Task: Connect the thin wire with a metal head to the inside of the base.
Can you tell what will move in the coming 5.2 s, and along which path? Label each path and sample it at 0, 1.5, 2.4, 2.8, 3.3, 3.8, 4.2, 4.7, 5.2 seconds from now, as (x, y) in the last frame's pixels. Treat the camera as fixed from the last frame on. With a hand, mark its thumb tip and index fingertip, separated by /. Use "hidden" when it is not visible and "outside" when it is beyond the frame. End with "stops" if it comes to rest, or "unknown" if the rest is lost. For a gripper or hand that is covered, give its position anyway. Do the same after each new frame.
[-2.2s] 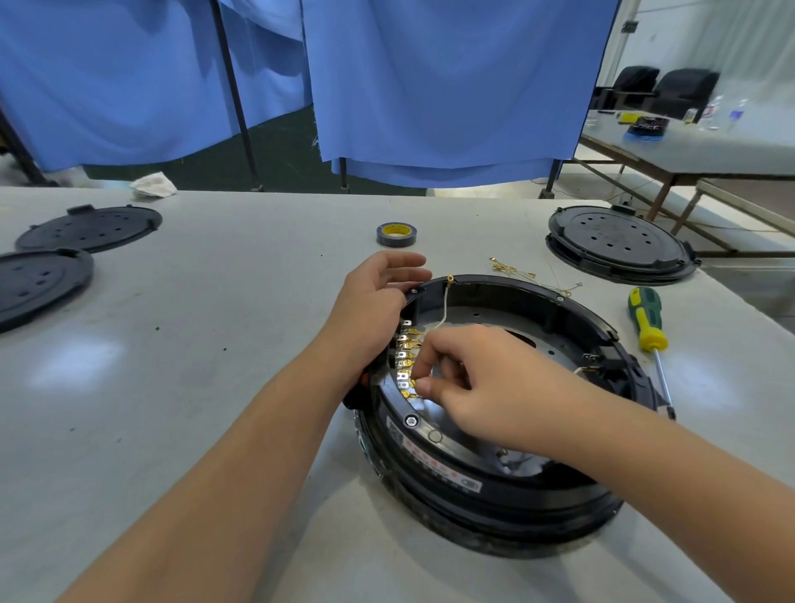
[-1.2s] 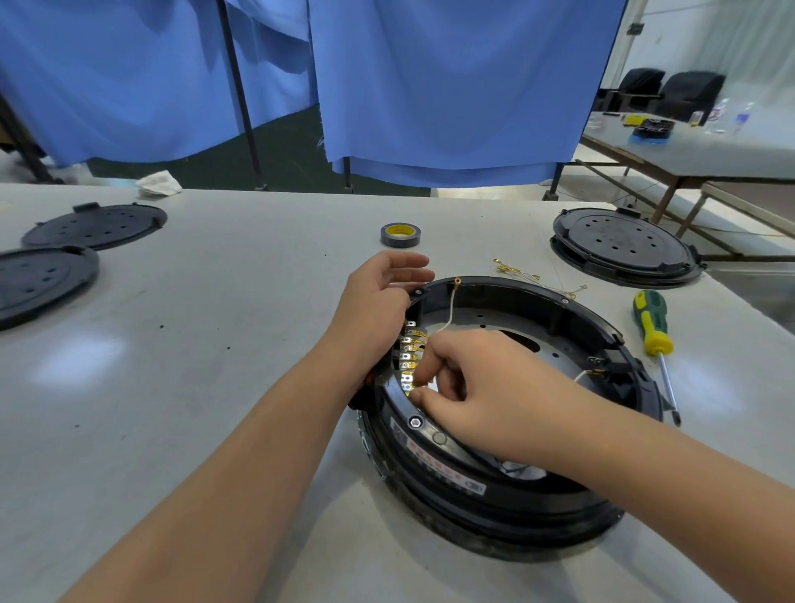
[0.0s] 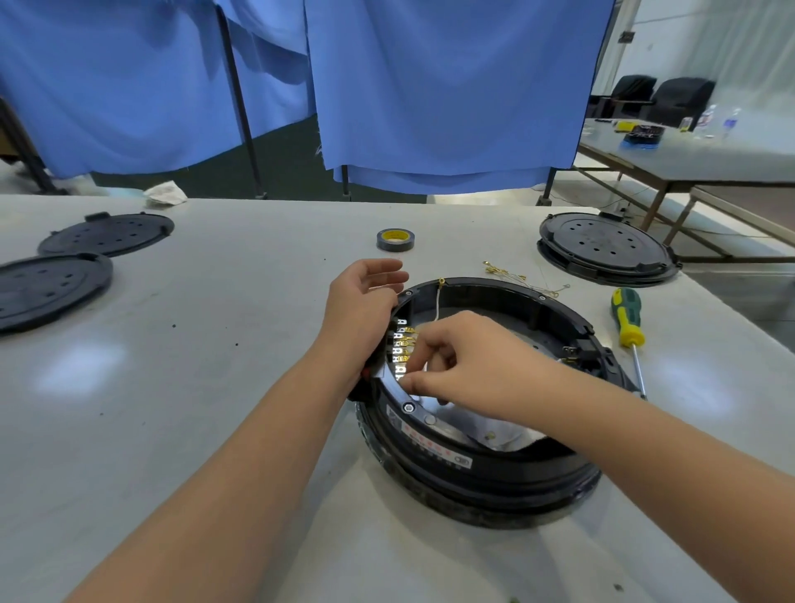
round black base with metal interior: (492, 398) (494, 397) (495, 398) (495, 399) (486, 401) (479, 399) (470, 387) (479, 389) (480, 389)
thin white wire with metal ends: (406, 378) (407, 385) hidden hidden (460, 384) stops
left hand: (385, 303)/(401, 267) (386, 349)/(411, 278) (384, 317)/(405, 277) (383, 322)/(408, 278) (392, 318)/(401, 270) (405, 301)/(426, 277) (401, 286)/(424, 269) (403, 288)/(429, 275) (401, 289)/(429, 279)
right hand: (396, 381)/(413, 383) (398, 381)/(409, 386) (390, 383)/(408, 379) (393, 379)/(411, 375) (409, 368)/(409, 346) (541, 292)/(536, 285) (531, 290)/(529, 292) (551, 283)/(541, 285) (553, 276)/(545, 280)

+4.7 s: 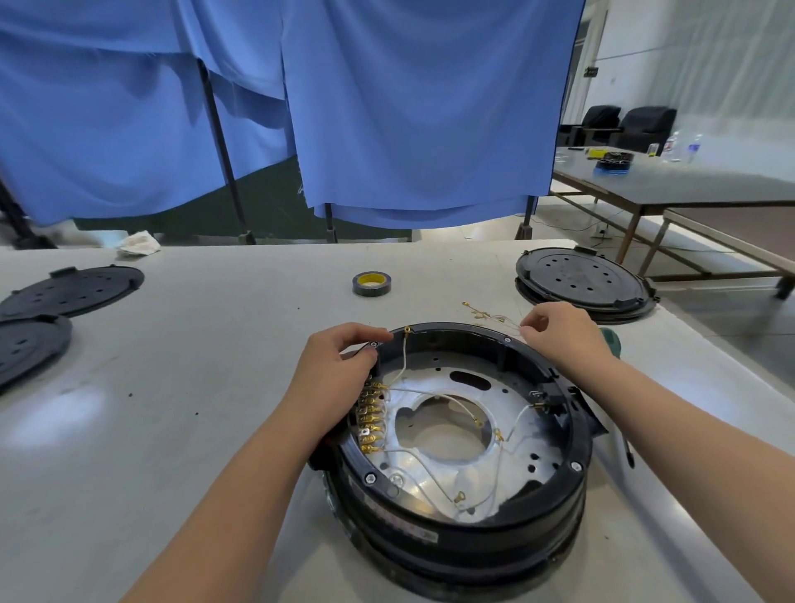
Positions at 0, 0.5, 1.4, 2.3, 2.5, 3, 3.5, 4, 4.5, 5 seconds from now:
thin white wire with metal ends: (507, 323) (509, 324) (429, 311) (419, 329) (419, 329) (424, 328) (397, 320) (419, 330) (436, 345) (428, 345)
thin white wire with metal ends: hidden hidden (435, 315) (424, 352) (423, 352) (426, 350) (456, 311) hidden hidden hidden
green and yellow screwdriver: (612, 348) (612, 348) (612, 348) (612, 348) (612, 348) (612, 348) (612, 348) (631, 374) (640, 387) (640, 387)
left hand: (371, 346)/(397, 332) (369, 347)/(397, 337) (410, 337)/(399, 325) (391, 333)/(385, 327) (387, 330)/(382, 310) (390, 338)/(391, 328) (368, 329)/(371, 322) (384, 335)/(386, 330) (403, 347)/(409, 342) (421, 339)/(416, 326)
right hand: (528, 326)/(519, 329) (529, 320)/(521, 324) (463, 313)/(454, 308) (451, 344)/(447, 340) (452, 342)/(448, 340) (457, 329)/(455, 328) (485, 303)/(481, 304) (529, 351)/(528, 355) (457, 320)/(445, 311) (438, 343)/(429, 343)

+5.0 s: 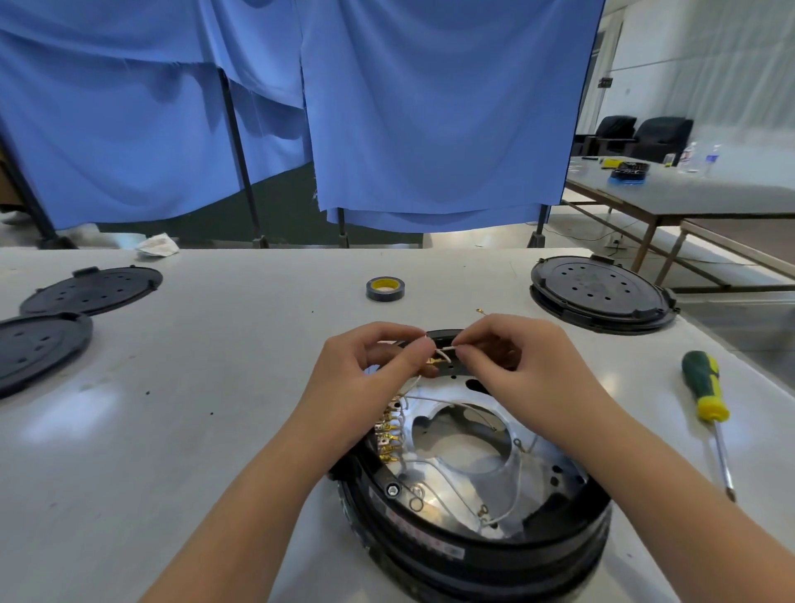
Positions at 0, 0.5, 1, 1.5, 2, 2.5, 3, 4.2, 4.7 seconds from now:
thin white wire with metal ends: (447, 349) (451, 349) (442, 355) (414, 364) (395, 385) (395, 388) (396, 389) (413, 395) (419, 397)
left hand: (441, 344)/(434, 331) (425, 358)/(421, 327) (441, 378)/(432, 342) (357, 301)/(384, 298) (369, 371)/(395, 330) stops
right hand: (456, 349)/(447, 348) (463, 354)/(459, 358) (437, 355)/(436, 362) (405, 367)/(413, 370) (389, 385)/(390, 386) (389, 383)/(387, 387) (389, 381)/(386, 384) (384, 375)/(377, 381) (389, 369)/(380, 362)

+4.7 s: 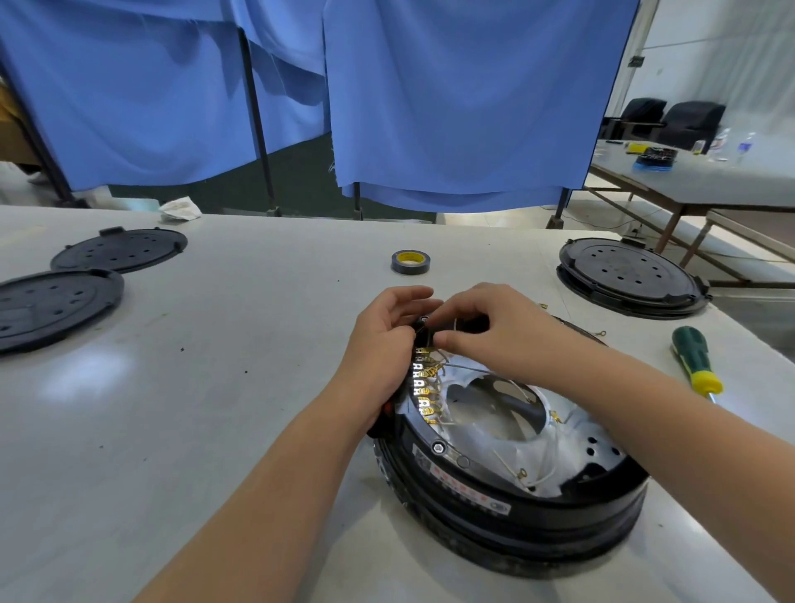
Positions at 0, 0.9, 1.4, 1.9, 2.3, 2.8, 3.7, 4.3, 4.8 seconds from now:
thin white wire with metal ends: (457, 366) (437, 357) (437, 357) (447, 354) (455, 351) (466, 347) stops
thin white wire with metal ends: hidden hidden hidden hidden hidden (596, 331) (507, 275) (491, 312) (466, 324)
left hand: (404, 340)/(433, 294) (402, 340)/(432, 294) (403, 343)/(433, 296) (408, 342)/(435, 291) (405, 341)/(433, 292) (400, 335)/(429, 301) (436, 316)/(444, 303) (437, 290)/(445, 295) (457, 307)/(466, 310)
right hand: (428, 336)/(418, 329) (428, 367)/(432, 367) (423, 366)/(430, 368) (429, 353)/(420, 352) (425, 362)/(416, 355) (585, 304)/(574, 307) (548, 289)/(544, 294) (535, 319)/(522, 315) (456, 332)/(460, 319)

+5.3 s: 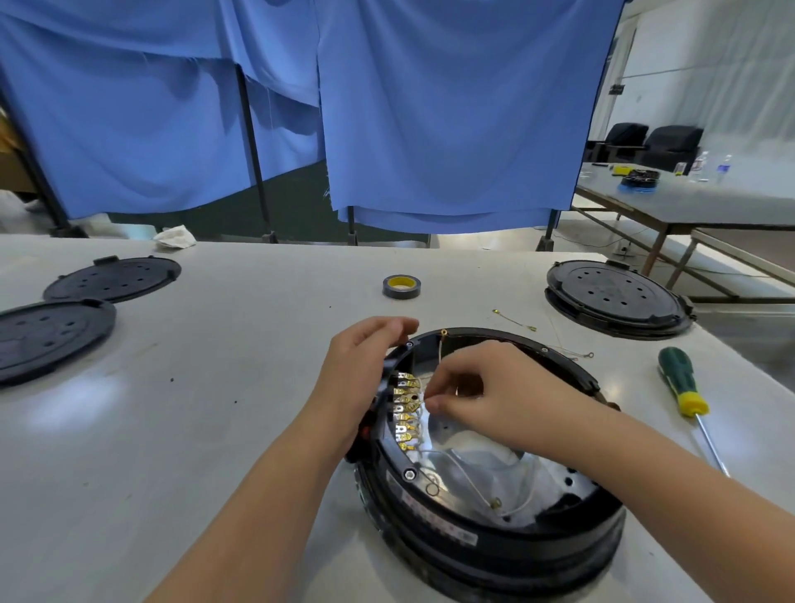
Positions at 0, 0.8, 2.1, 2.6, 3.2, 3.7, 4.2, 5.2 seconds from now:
thin white wire with metal ends: (425, 400) (412, 409) (406, 410) (401, 409) (399, 413) (477, 444) stops
left hand: (396, 324)/(422, 325) (395, 358)/(425, 328) (393, 358)/(427, 329) (394, 357)/(428, 329) (392, 359)/(430, 330) (394, 360)/(428, 332) (391, 357)/(427, 336) (394, 360)/(429, 341)
right hand: (421, 401)/(423, 408) (409, 407)/(413, 414) (405, 407)/(411, 420) (400, 407)/(402, 413) (400, 407)/(397, 414) (418, 382)/(409, 378) (563, 365)/(545, 356) (545, 306)/(543, 309)

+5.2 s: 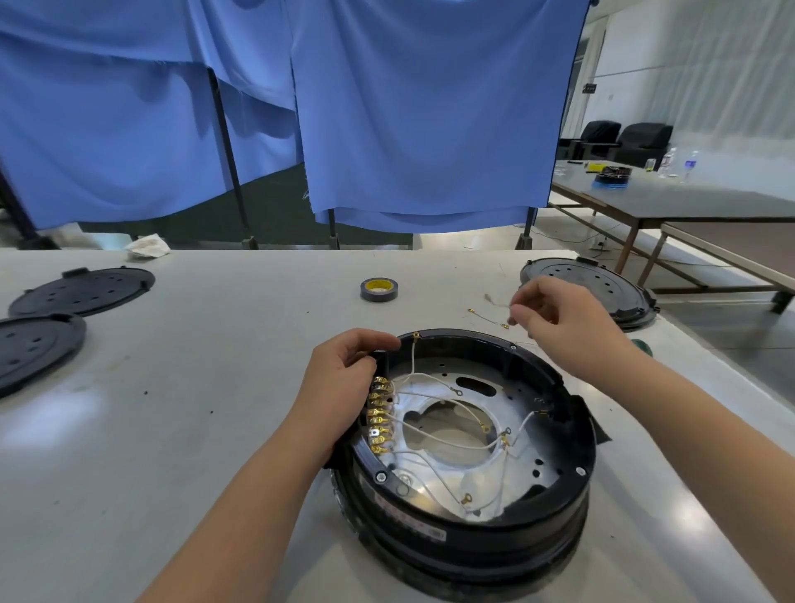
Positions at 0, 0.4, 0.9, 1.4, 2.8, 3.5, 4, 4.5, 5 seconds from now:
thin white wire with metal ends: (503, 307) (429, 350) (423, 372) (431, 374) (417, 418) stops
left hand: (367, 363)/(401, 343) (413, 356)/(417, 358) (416, 359)/(411, 384) (416, 363)/(413, 388) (384, 317)/(405, 357) (385, 323)/(407, 361) (404, 345)/(409, 332) (400, 372)/(406, 347) (396, 371)/(400, 352)
right hand: (511, 305)/(508, 308) (433, 345)/(431, 351) (424, 364)/(418, 372) (437, 369)/(434, 378) (380, 436)/(386, 435) (377, 439)/(389, 446) (378, 434)/(378, 418) (544, 356)/(535, 343) (541, 353)/(538, 356)

